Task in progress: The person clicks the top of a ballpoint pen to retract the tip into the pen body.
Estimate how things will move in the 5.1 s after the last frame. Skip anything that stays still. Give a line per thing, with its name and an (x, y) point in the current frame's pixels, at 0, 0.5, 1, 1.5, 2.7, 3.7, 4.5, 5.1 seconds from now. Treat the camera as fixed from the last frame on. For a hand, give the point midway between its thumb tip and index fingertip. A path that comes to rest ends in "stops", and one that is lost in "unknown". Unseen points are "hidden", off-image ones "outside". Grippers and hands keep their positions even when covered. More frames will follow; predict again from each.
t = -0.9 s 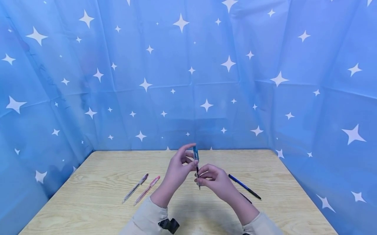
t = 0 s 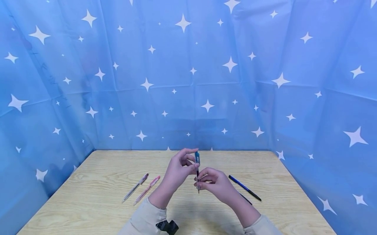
clear pen with teal top: (197, 172) (198, 173) (201, 172) (212, 177) (217, 195) stops
dark blue pen with black grip: (243, 196) (243, 196) (243, 196) (243, 196) (243, 196) (243, 196) (235, 191) (235, 193)
left hand: (204, 157) (204, 158) (206, 158) (201, 165) (198, 197) (210, 194) (224, 191) (226, 193)
right hand: (202, 181) (202, 182) (206, 182) (217, 187) (224, 204) (237, 195) (241, 200) (241, 201)

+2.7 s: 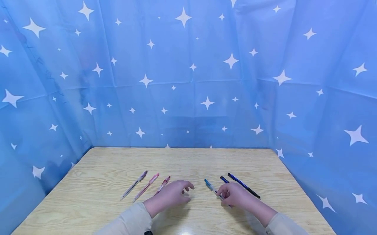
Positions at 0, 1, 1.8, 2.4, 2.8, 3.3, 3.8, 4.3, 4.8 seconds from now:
dark blue pen with black grip: (227, 181) (227, 181) (235, 190) (235, 191) (235, 194) (232, 191) (223, 183) (214, 175) (206, 171)
left hand: (197, 195) (209, 192) (223, 189) (225, 191) (225, 191) (220, 185) (212, 171) (210, 160) (211, 156)
right hand: (223, 202) (236, 193) (240, 198) (241, 199) (241, 201) (239, 197) (231, 190) (222, 183) (213, 181)

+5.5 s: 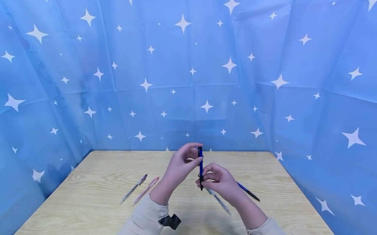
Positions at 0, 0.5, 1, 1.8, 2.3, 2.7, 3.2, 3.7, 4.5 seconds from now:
dark blue pen with black grip: (201, 168) (202, 171) (202, 172) (201, 172) (202, 170) (209, 169) (225, 174) (232, 185) (231, 191)
left hand: (207, 152) (209, 154) (209, 155) (207, 156) (207, 154) (212, 155) (219, 164) (222, 176) (218, 186)
right hand: (207, 180) (207, 182) (207, 183) (208, 183) (208, 182) (216, 181) (233, 184) (242, 195) (239, 200)

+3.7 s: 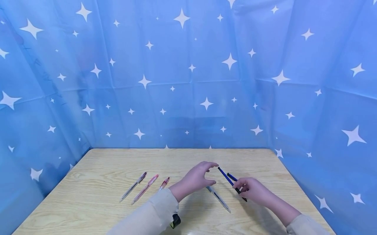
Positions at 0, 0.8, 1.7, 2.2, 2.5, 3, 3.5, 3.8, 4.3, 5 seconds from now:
dark blue pen with black grip: (233, 178) (233, 178) (233, 178) (247, 185) (246, 184) (246, 184) (248, 188) (250, 189) (245, 187) (222, 181)
left hand: (222, 174) (218, 184) (222, 182) (230, 187) (233, 187) (235, 187) (233, 186) (229, 184) (220, 176) (209, 159)
right hand: (241, 193) (239, 198) (248, 188) (250, 193) (250, 194) (250, 194) (252, 194) (253, 190) (243, 184) (226, 178)

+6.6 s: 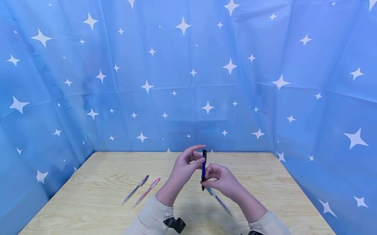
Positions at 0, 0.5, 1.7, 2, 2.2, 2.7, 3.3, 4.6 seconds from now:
dark blue pen with black grip: (204, 170) (204, 171) (205, 173) (205, 174) (206, 174) (213, 173) (232, 182) (243, 188)
left hand: (210, 152) (211, 155) (210, 157) (210, 158) (211, 157) (216, 156) (227, 168) (235, 187)
right hand: (209, 181) (210, 182) (210, 184) (211, 185) (212, 184) (221, 185) (242, 192) (258, 195)

